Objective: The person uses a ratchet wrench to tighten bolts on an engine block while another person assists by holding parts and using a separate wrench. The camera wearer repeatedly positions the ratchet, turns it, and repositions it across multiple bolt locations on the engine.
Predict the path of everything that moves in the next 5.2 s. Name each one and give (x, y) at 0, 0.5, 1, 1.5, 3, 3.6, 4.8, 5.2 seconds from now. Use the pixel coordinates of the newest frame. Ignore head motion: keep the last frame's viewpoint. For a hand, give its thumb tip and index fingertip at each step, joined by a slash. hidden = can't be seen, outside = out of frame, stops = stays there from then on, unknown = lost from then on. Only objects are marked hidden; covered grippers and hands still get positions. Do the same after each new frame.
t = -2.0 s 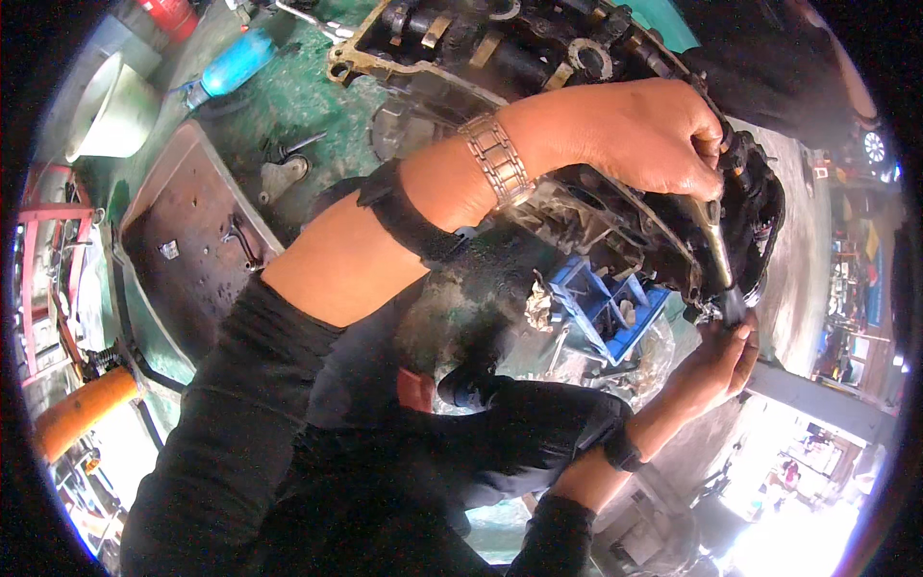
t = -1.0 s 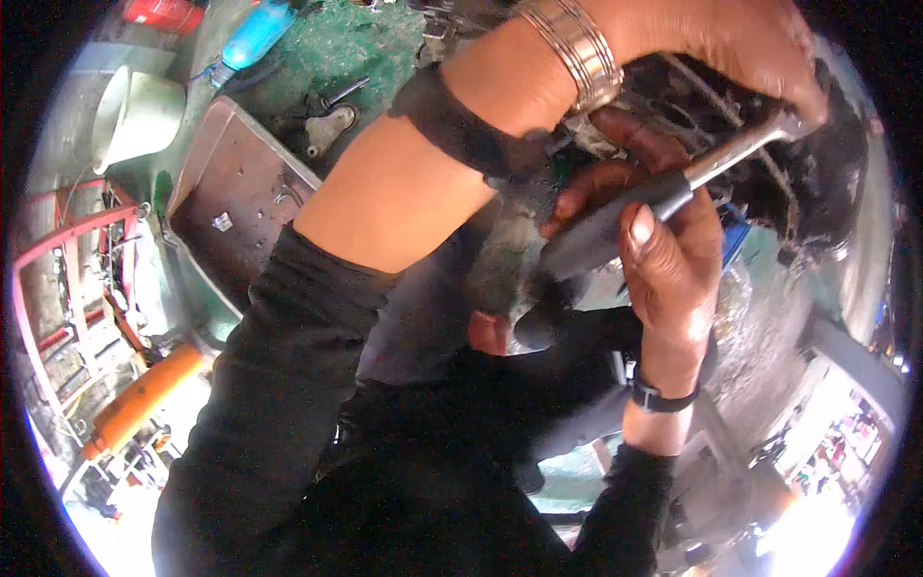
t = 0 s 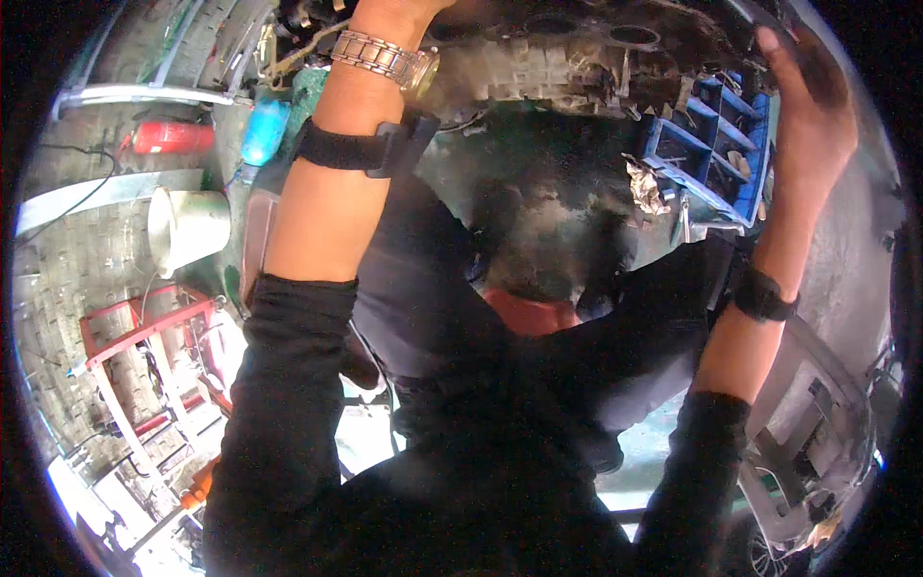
ratchet wrench with black handle: (756, 17) (735, 19) (707, 23) (607, 59) (708, 16) (751, 53) (725, 36) (725, 19)
left hand: outside outside outside outside (546, 9)/(526, 16) (489, 94)/(479, 84) outside outside

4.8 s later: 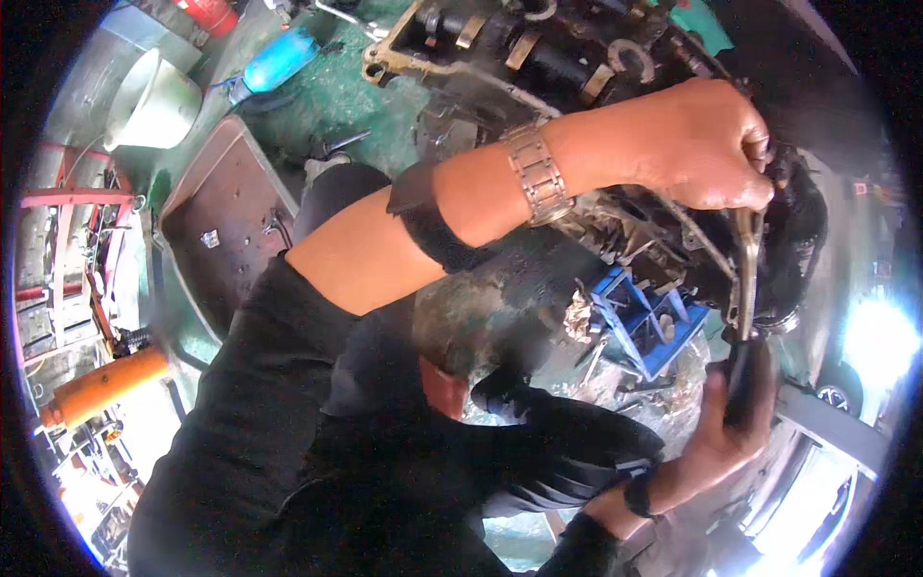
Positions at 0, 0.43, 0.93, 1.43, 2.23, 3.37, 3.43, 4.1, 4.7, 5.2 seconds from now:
ratchet wrench with black handle: (746, 314) (755, 301) (758, 294) (764, 272) (781, 261) (786, 248) (786, 248) (759, 280) (699, 295) (770, 356)
left hand: (763, 203)/(734, 185) (777, 194)/(727, 192) (764, 157)/(737, 178) (772, 187)/(740, 183) (762, 207)/(742, 193) (756, 212)/(739, 193) (756, 211)/(739, 191) (757, 213)/(737, 193) (765, 212)/(733, 191) (712, 213)/(706, 187)
right hand: (715, 367)/(756, 344) (732, 327)/(758, 316) (735, 328)/(757, 314) (751, 309)/(770, 290) (776, 289)/(794, 261) (788, 265)/(801, 236) (786, 268)/(800, 241) (740, 321)/(767, 291) (681, 295)/(688, 244) (773, 359)/(784, 305)

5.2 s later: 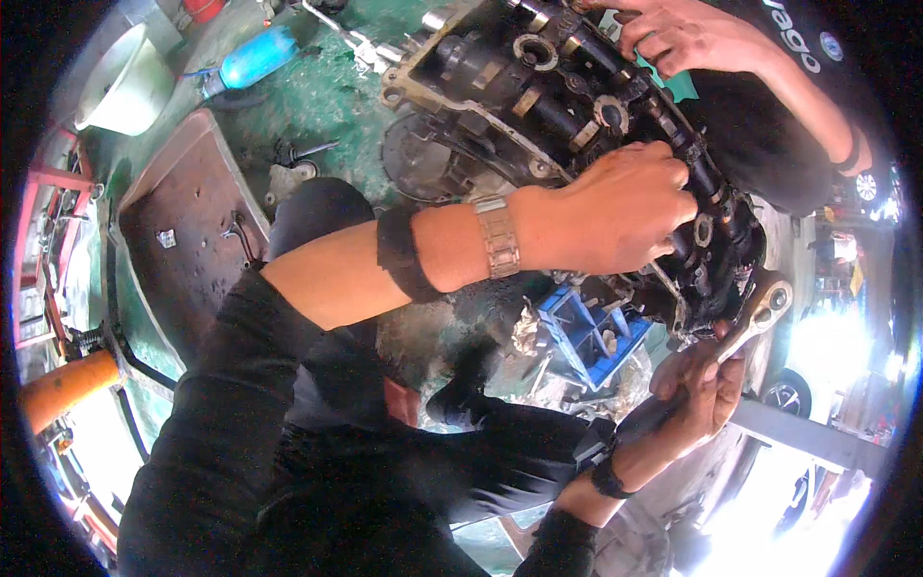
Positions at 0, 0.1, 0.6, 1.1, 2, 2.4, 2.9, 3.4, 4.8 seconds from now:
ratchet wrench with black handle: (712, 358) (710, 358) (705, 350) (704, 345) (693, 336) (686, 330) (684, 330) (680, 324) (719, 280)
left hand: (663, 243)/(659, 221) (666, 244)/(655, 222) (655, 235)/(655, 223) (669, 245)/(662, 223) (669, 246)/(660, 227) (669, 245)/(654, 231) (666, 246)/(654, 233) (660, 241)/(657, 226) (702, 244)/(685, 228)
right hand: (716, 359)/(723, 317) (711, 361)/(719, 318) (703, 349)/(705, 311) (703, 346)/(703, 309) (702, 338)/(688, 298) (694, 331)/(683, 294) (696, 327)/(679, 299) (700, 326)/(675, 289) (714, 285)/(718, 255)

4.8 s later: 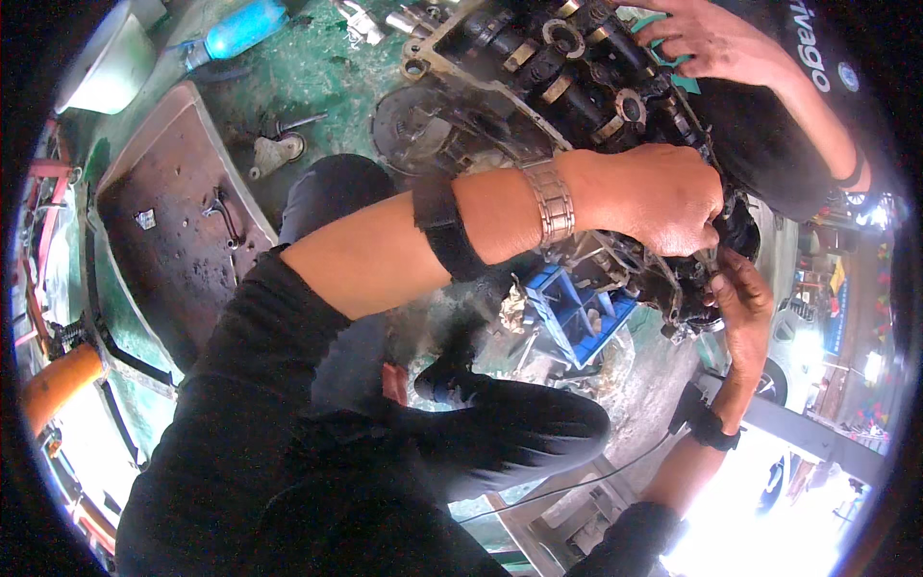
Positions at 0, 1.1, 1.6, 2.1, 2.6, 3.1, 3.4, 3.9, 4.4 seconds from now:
ratchet wrench with black handle: (717, 274) (650, 323) (689, 322) (720, 291) (621, 294) (678, 323) (713, 300) (661, 320) (609, 260)
left hand: (706, 241)/(689, 223) (694, 235)/(682, 223) (692, 240)/(674, 222) (698, 236)/(684, 226) (693, 236)/(680, 223) (698, 273)/(687, 238) (697, 266)/(680, 229) (701, 261)/(689, 233) (709, 260)/(700, 238)
right hand: (710, 277)/(715, 249) (614, 342)/(627, 301) (658, 361)/(689, 333) (713, 313)/(739, 302) (561, 303)/(581, 266) (639, 360)/(665, 330) (699, 321)/(719, 306) (621, 338)/(634, 327) (550, 246)/(570, 215)

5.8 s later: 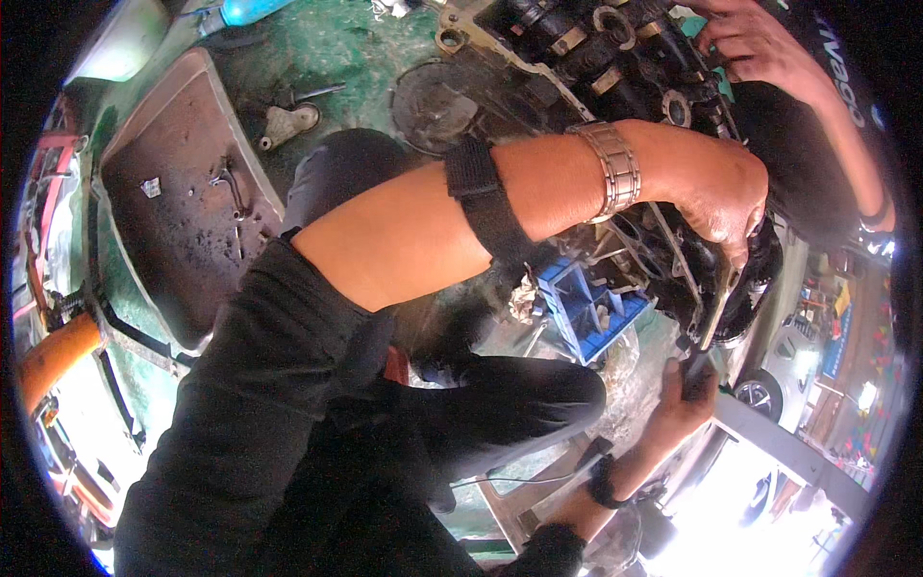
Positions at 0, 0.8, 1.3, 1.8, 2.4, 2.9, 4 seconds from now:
ratchet wrench with black handle: (710, 329) (642, 282) (712, 329) (745, 306) (649, 271) (654, 315) (703, 326)
left hand: (732, 270)/(725, 242) (737, 257)/(732, 245) (733, 263)/(733, 249) (731, 261)/(734, 242) (740, 250)/(734, 234) (733, 262)/(729, 245) (725, 259)/(732, 245)
right hand: (671, 360)/(694, 352) (578, 281)/(582, 238) (672, 371)/(700, 353) (735, 334)/(758, 320) (615, 276)/(588, 235) (625, 331)/(601, 281) (669, 354)/(695, 339)

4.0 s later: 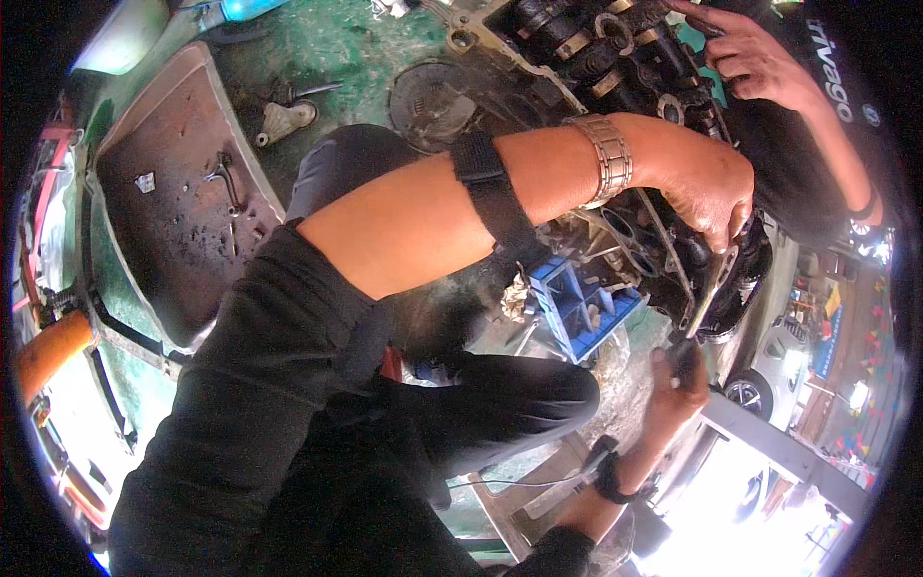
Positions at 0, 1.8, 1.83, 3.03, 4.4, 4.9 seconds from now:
ratchet wrench with black handle: (695, 322) (704, 325) (698, 328) (670, 311) (617, 270) (667, 311)
left hand: (717, 256)/(723, 243) (723, 265)/(722, 249) (723, 264)/(723, 249) (709, 231)/(690, 213) (706, 233)/(691, 220) (708, 245)/(685, 230)
right hand: (662, 350)/(687, 335) (679, 348)/(704, 333) (672, 349)/(696, 334) (634, 337)/(664, 324) (541, 290)/(581, 239) (623, 354)/(650, 337)

